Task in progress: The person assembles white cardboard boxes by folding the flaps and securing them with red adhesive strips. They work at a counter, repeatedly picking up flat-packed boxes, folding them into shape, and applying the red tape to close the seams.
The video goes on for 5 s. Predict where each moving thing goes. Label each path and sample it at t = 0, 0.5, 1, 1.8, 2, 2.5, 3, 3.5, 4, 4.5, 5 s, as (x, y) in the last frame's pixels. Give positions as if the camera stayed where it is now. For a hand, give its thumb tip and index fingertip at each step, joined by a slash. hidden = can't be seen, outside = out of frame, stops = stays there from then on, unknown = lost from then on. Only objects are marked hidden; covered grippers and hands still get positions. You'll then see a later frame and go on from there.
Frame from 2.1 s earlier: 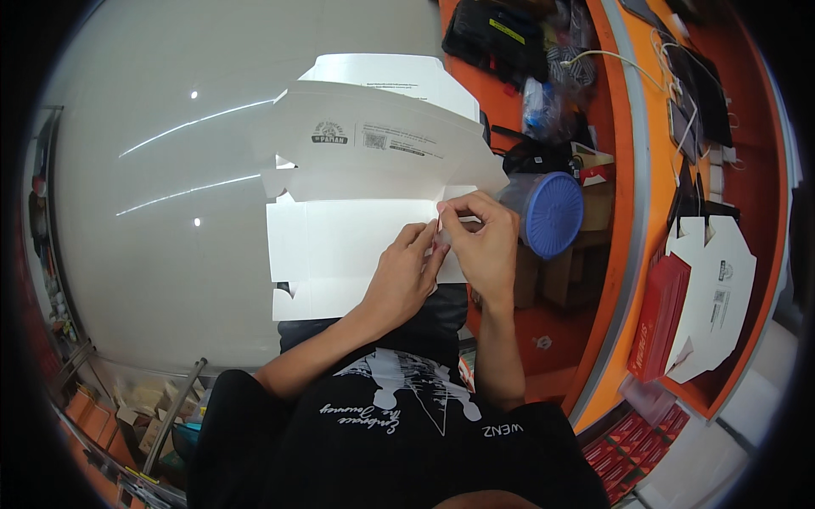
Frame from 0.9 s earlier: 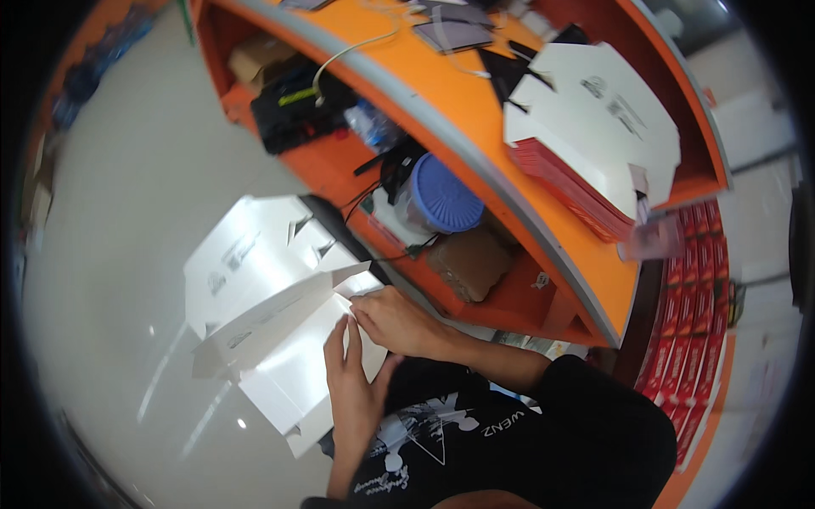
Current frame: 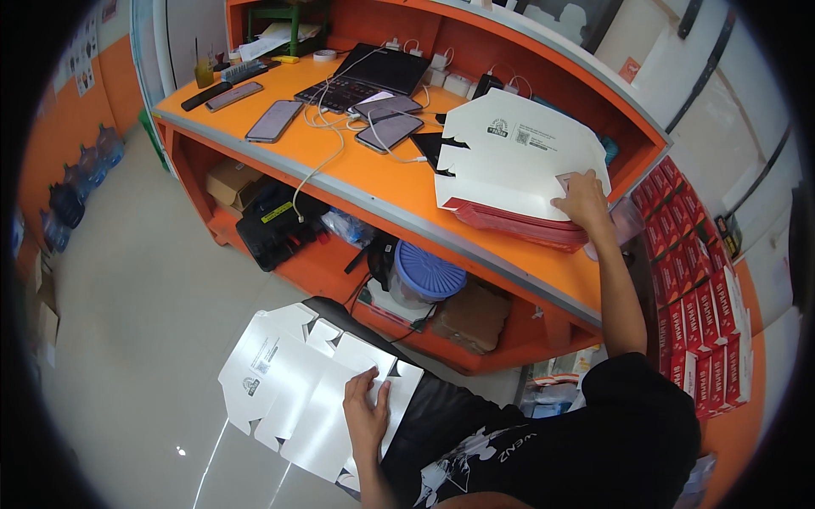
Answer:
translucent plastic cup: (624, 223) (624, 223) (608, 231) (616, 331) (636, 346) (675, 319) (664, 316) (619, 322) (611, 297) (608, 299) (604, 302)
left hand: (387, 383)/(376, 370) (379, 382)/(371, 371) (374, 379)/(373, 375) (382, 380)/(381, 376) (366, 383)/(365, 378) (375, 380)/(373, 376) (373, 382)/(369, 376) (386, 387)/(383, 379) (457, 465)/(464, 434) (375, 471)/(488, 420) (507, 401)/(491, 380)
right hand: (563, 200)/(569, 182) (571, 191)/(591, 175) (611, 225)/(631, 217) (609, 328)/(658, 251) (632, 365)/(681, 265) (691, 328)/(746, 289) (684, 330)/(724, 280) (646, 285)/(656, 242) (610, 257)/(618, 219) (612, 303)/(628, 251) (603, 318)/(630, 254)

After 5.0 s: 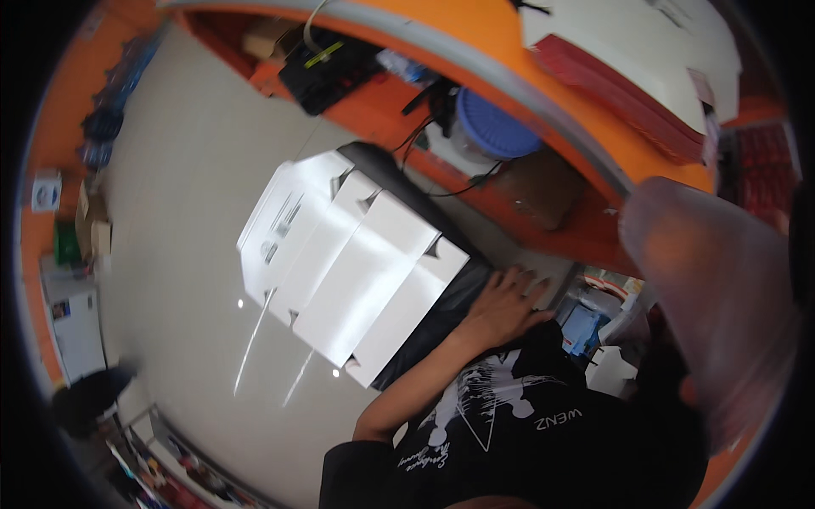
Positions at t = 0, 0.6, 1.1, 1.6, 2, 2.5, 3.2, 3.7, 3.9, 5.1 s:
translucent plastic cup: (713, 286) (712, 350) (718, 332) (731, 344) (781, 254) (727, 194) stops
white and red cardboard box blank: (346, 261) (346, 261) (346, 261) (346, 261) (346, 261) (346, 261) (346, 261) (346, 261) (346, 261) (322, 274)
left hand: (548, 314)/(539, 280) (522, 288)/(514, 270) (519, 298)/(512, 274) (515, 305)/(511, 278) (519, 305)/(513, 281) (524, 305)/(517, 283) (338, 377)/(348, 352) (348, 350)/(354, 342) (305, 352)/(306, 345) (348, 245)/(365, 231)

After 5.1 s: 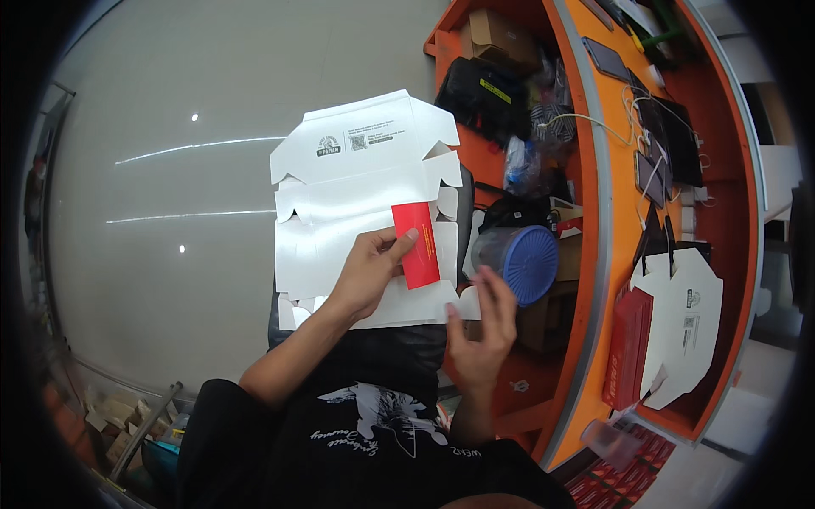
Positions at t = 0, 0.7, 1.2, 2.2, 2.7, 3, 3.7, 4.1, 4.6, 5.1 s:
white and red cardboard box blank: (363, 216) (368, 216) (366, 218) (360, 220) (354, 189) (415, 140) (424, 212) (403, 222) (376, 218) (364, 219)
left hand: (415, 230)/(428, 235) (434, 248)/(432, 268) (430, 254)/(426, 267) (422, 252)/(431, 266) (366, 239)/(366, 238) (330, 231)/(323, 226) (423, 307)/(401, 288) (415, 284)/(402, 276) (414, 284)/(405, 275) (385, 267)/(379, 246)
right hand: (451, 306)/(470, 275) (436, 287)/(441, 279) (435, 286)/(445, 277) (428, 291)/(434, 270) (389, 233)/(405, 194) (299, 138)/(333, 82) (456, 225)/(459, 217) (432, 248)/(437, 258) (415, 236)/(422, 231) (408, 257)/(413, 252)

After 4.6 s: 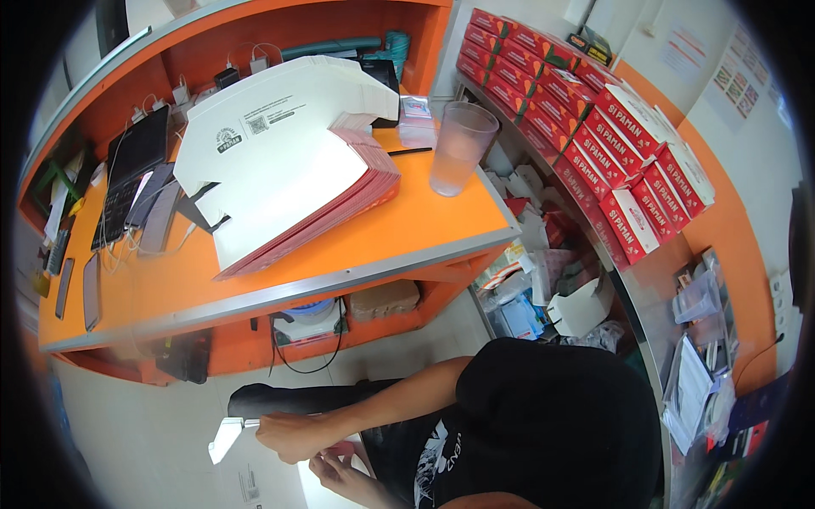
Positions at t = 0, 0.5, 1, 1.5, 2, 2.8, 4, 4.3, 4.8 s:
white and red cardboard box blank: (290, 481) (298, 485) (308, 483) (312, 488) (318, 488) (325, 477) (285, 146) (280, 131) hidden
white and red cardboard box blank: (225, 440) (225, 440) (225, 440) (225, 440) (225, 440) (225, 440) (225, 440) (225, 440) (302, 483)
left hand: (326, 450)/(328, 444) (328, 456)/(318, 455) (330, 452)/(327, 448) (344, 446)/(314, 442) (341, 445)/(307, 451) outside outside outside (333, 503)/outside
right hand: (292, 447)/(287, 442) (308, 456)/(303, 452) (321, 456)/(315, 452) (320, 455)/(317, 448) (274, 408)/(276, 401) (320, 452)/(316, 434) (357, 151)/(371, 124) (351, 135)/(354, 106) (304, 410)/(269, 389)

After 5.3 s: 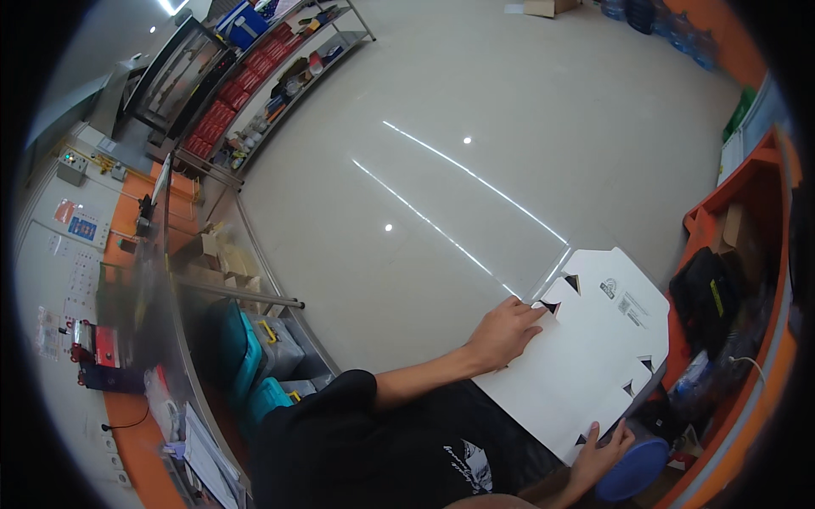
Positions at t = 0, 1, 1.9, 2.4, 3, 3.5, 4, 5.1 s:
white and red cardboard box blank: (576, 352) (583, 365) (568, 338) (569, 336) (567, 345) (565, 356) (566, 364) (558, 366)
left hand: (539, 331)/(542, 308) (532, 348)/(542, 325) (592, 399)/(596, 398) (597, 395)/(597, 393) (585, 411)/(586, 412) (573, 430)/(578, 419) (573, 435)/(585, 417) (555, 442)/(575, 424)
right hand: (599, 428)/(625, 418) (582, 412)/(615, 405) (565, 428)/(586, 412) (577, 448)/(592, 443) (572, 434)/(582, 427) (631, 398)/(640, 390) (596, 418)/(598, 417) (589, 421)/(588, 424)

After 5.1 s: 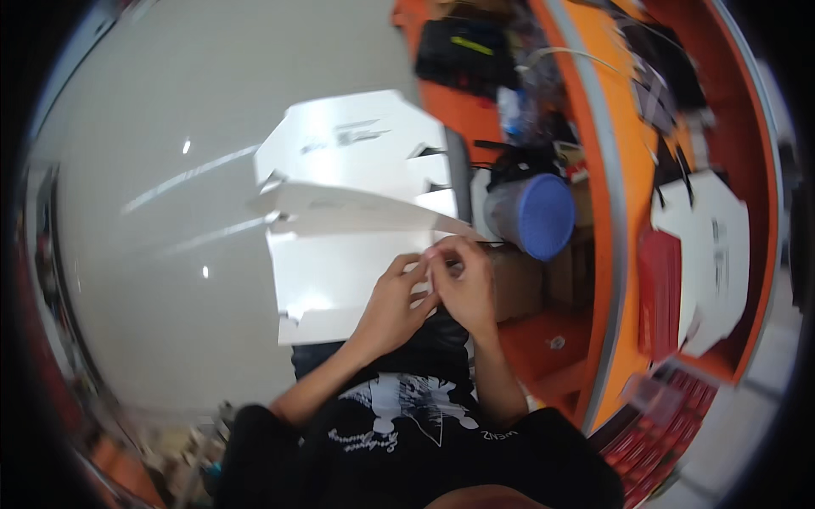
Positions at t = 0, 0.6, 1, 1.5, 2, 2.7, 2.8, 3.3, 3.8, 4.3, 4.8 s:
white and red cardboard box blank: (359, 239) (576, 125) (692, 239) (692, 243) (698, 256) stops
white and red cardboard box blank: (354, 153) (354, 153) (354, 153) (354, 153) (354, 153) (399, 208) (391, 202) (381, 201) (386, 203) (372, 202) (381, 215)
left hand: (438, 288)/(434, 258) (426, 434)/(467, 332) (432, 437)/(465, 316) (437, 411)/(473, 306) (394, 305)/(387, 249) (415, 244)/(413, 231) (408, 232)/(411, 229) (382, 216)/(398, 222) (399, 240)/(406, 259) (395, 241)/(409, 253) (438, 270)/(435, 248)
right hand: (438, 245)/(442, 246) (688, 187)/(688, 183) (692, 297)/(699, 297) (680, 301)/(698, 299) (456, 247)/(494, 214) (433, 268)/(434, 237) (411, 290)/(409, 254) (425, 289)/(431, 280) (409, 295)/(411, 280) (400, 277)/(409, 258) (432, 264)/(426, 226)

